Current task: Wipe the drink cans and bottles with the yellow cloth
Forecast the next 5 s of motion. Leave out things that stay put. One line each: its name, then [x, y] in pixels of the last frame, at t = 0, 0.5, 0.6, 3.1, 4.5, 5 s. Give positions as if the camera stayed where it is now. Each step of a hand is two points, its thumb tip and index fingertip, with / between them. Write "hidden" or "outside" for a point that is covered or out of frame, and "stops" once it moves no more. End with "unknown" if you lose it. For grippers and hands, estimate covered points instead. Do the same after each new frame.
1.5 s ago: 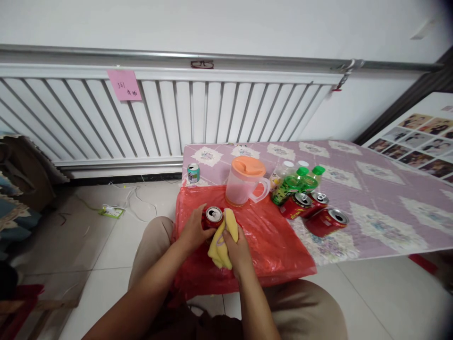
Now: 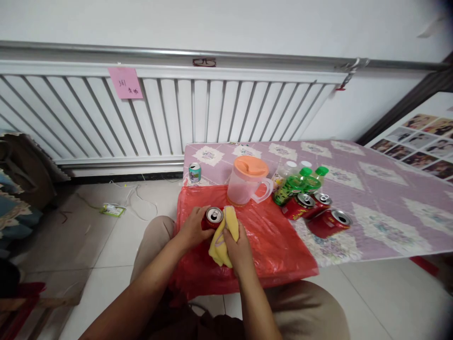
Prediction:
red drink can: [213, 218] [210, 217] [211, 217] [220, 227] [215, 225] [217, 223]
yellow cloth: [223, 240] [221, 239] [221, 240] hidden [233, 239] [224, 246]
left hand: [212, 229]/[212, 208] [213, 228]/[210, 208] [213, 228]/[209, 205] [223, 238]/[216, 211] [221, 236]/[220, 214] [223, 232]/[219, 216]

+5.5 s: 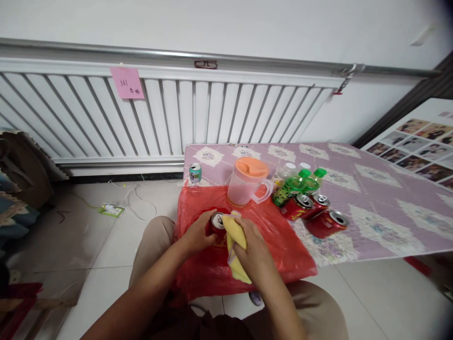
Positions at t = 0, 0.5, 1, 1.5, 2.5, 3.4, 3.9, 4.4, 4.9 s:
red drink can: [217, 226] [217, 222] [217, 220] [217, 220] [211, 216] [214, 214] [238, 227] [267, 234] [282, 225]
yellow cloth: [236, 247] [227, 261] [221, 252] [229, 250] [225, 254] [255, 270] [253, 240] [264, 260] [264, 260]
left hand: [216, 236]/[218, 210] [217, 232]/[211, 206] [218, 230]/[214, 212] [214, 231]/[216, 209] [216, 226]/[212, 203] [218, 224]/[211, 198] [236, 237]/[232, 211] [265, 245]/[258, 211] [284, 234]/[273, 209]
right hand: [240, 243]/[233, 220] [233, 261]/[223, 233] [225, 254]/[221, 229] [232, 248]/[229, 225] [231, 255]/[227, 229] [262, 256]/[257, 238] [257, 249]/[258, 230] [258, 258]/[259, 222] [268, 236]/[281, 219]

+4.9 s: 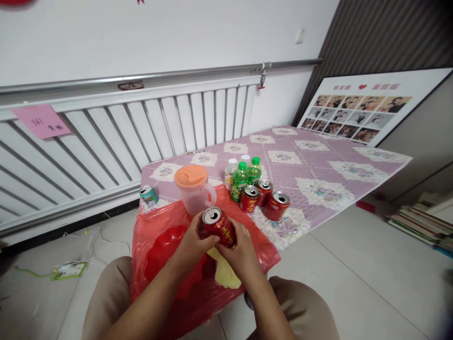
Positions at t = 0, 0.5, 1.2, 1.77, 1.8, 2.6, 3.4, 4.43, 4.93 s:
red drink can: [219, 227] [236, 226] [263, 215] [264, 214] [264, 214] [262, 209] stops
left hand: [220, 236]/[211, 211] [238, 234]/[229, 211] [238, 249]/[235, 235] [229, 252]/[228, 241] [229, 252]/[228, 241] [228, 250]/[227, 241] [203, 233]/[201, 223] [151, 197]/[151, 182] [150, 201]/[149, 183]
right hand: [217, 240]/[226, 217] [233, 238]/[241, 219] [254, 223]/[268, 215] [255, 219]/[268, 213] [255, 220]/[268, 213] [257, 228]/[258, 230] [241, 226]/[242, 229] [237, 219]/[239, 221] [238, 220]/[240, 221]

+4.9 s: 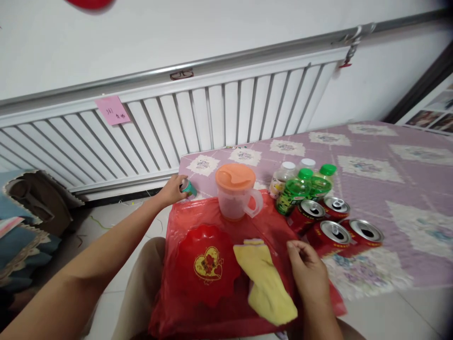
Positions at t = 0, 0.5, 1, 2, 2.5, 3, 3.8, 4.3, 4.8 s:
teal drink can: [188, 188] [205, 240] [203, 253] [201, 256] [202, 256] [204, 255] stops
plastic pitcher with orange lid: [235, 191] [235, 191] [235, 191] [235, 191] [235, 191] [230, 189] [240, 186] [257, 233] [244, 249]
left hand: [186, 195]/[188, 177] [206, 252]/[206, 226] [207, 266]/[204, 238] [198, 268]/[203, 234] [200, 270]/[206, 238] [202, 269]/[206, 239] [203, 267]/[205, 238] [203, 267]/[203, 236] [203, 266]/[202, 236]
right hand: [288, 244]/[288, 244] [288, 246]/[287, 247] [287, 247]/[286, 248] [286, 249]/[287, 249] [273, 222]/[277, 214] [253, 192]/[248, 201] [287, 174]/[287, 199] [306, 217]/[315, 241] [278, 230]/[288, 243]

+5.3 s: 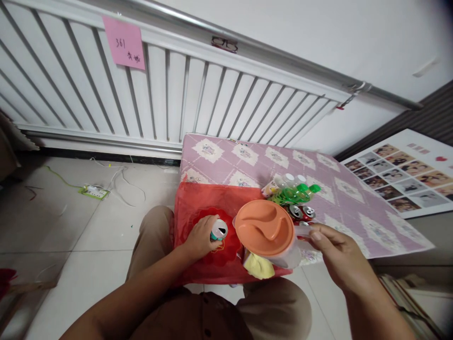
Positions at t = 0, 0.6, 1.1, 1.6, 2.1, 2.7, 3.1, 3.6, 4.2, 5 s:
plastic pitcher with orange lid: [268, 235] [266, 234] [266, 233] [264, 231] [262, 232] [260, 232] [259, 232] stops
right hand: [307, 230]/[305, 239] [297, 229]/[298, 239] [291, 227]/[296, 235] [286, 225]/[292, 231] [284, 225]/[288, 230] [278, 225]/[284, 230] [276, 226]/[283, 230] [274, 225]/[281, 231] stops

